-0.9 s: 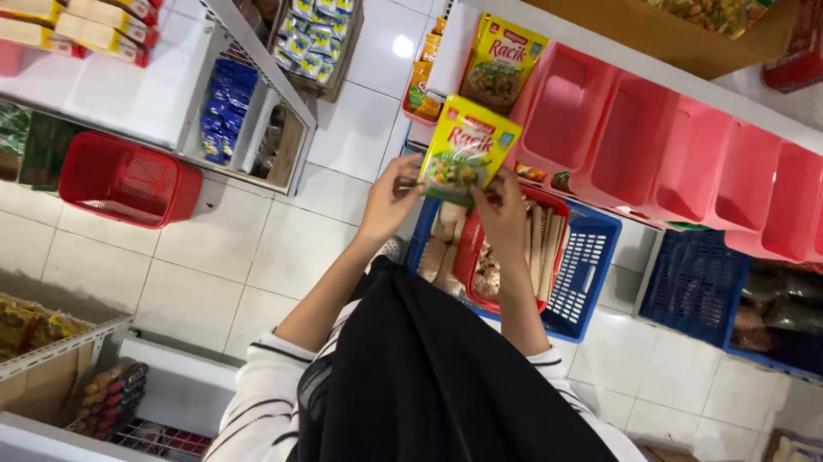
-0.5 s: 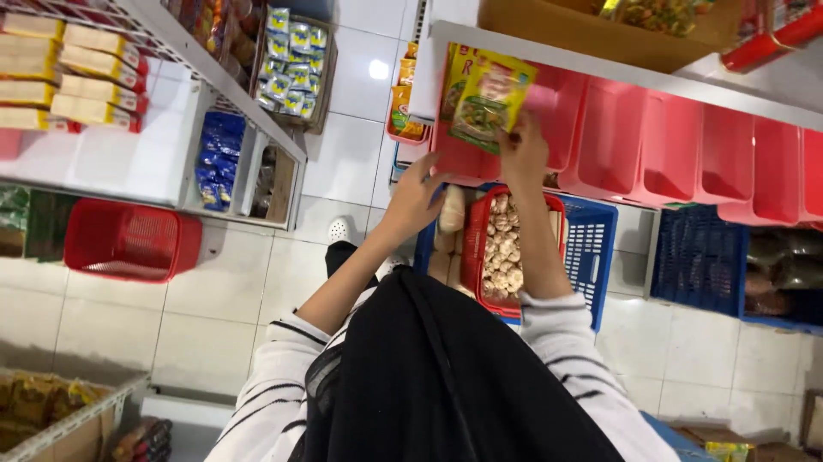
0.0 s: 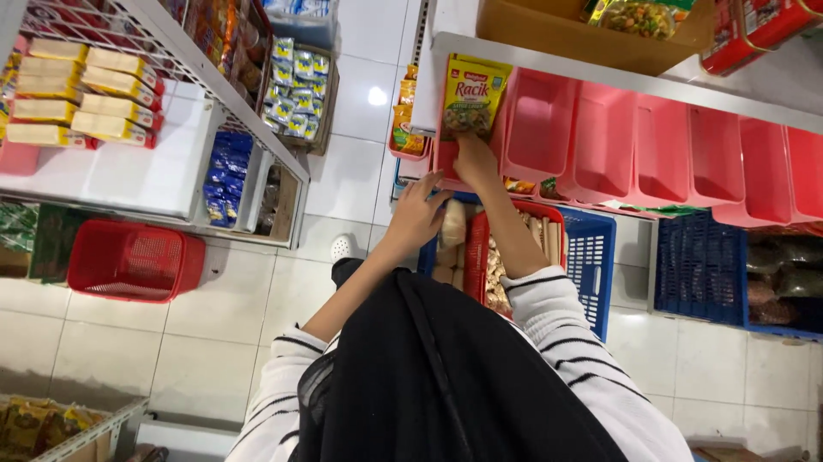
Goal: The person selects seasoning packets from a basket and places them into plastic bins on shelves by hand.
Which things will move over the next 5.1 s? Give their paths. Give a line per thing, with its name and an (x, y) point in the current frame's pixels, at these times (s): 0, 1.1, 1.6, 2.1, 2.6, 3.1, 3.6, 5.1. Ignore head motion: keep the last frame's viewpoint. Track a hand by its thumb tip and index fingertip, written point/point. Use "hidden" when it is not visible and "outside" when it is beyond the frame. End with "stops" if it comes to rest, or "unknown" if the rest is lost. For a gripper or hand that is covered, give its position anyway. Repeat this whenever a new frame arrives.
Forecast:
yellow-green Racik seasoning packet: (472, 99) (426, 139) (426, 139) (426, 139) (426, 139) hidden hidden hidden
left hand: (441, 212)/(450, 193) (376, 309)/(371, 284) (338, 377)/(332, 346) (348, 372)/(347, 339) (450, 344)/(460, 316) (563, 357)/(588, 341) (697, 409)/(724, 418) (688, 441)/(680, 438)
right hand: (460, 159)/(459, 140) (410, 294)/(413, 266) (381, 379)/(389, 352) (389, 375)/(399, 349) (486, 359)/(506, 339) (594, 377)/(624, 370) outside outside

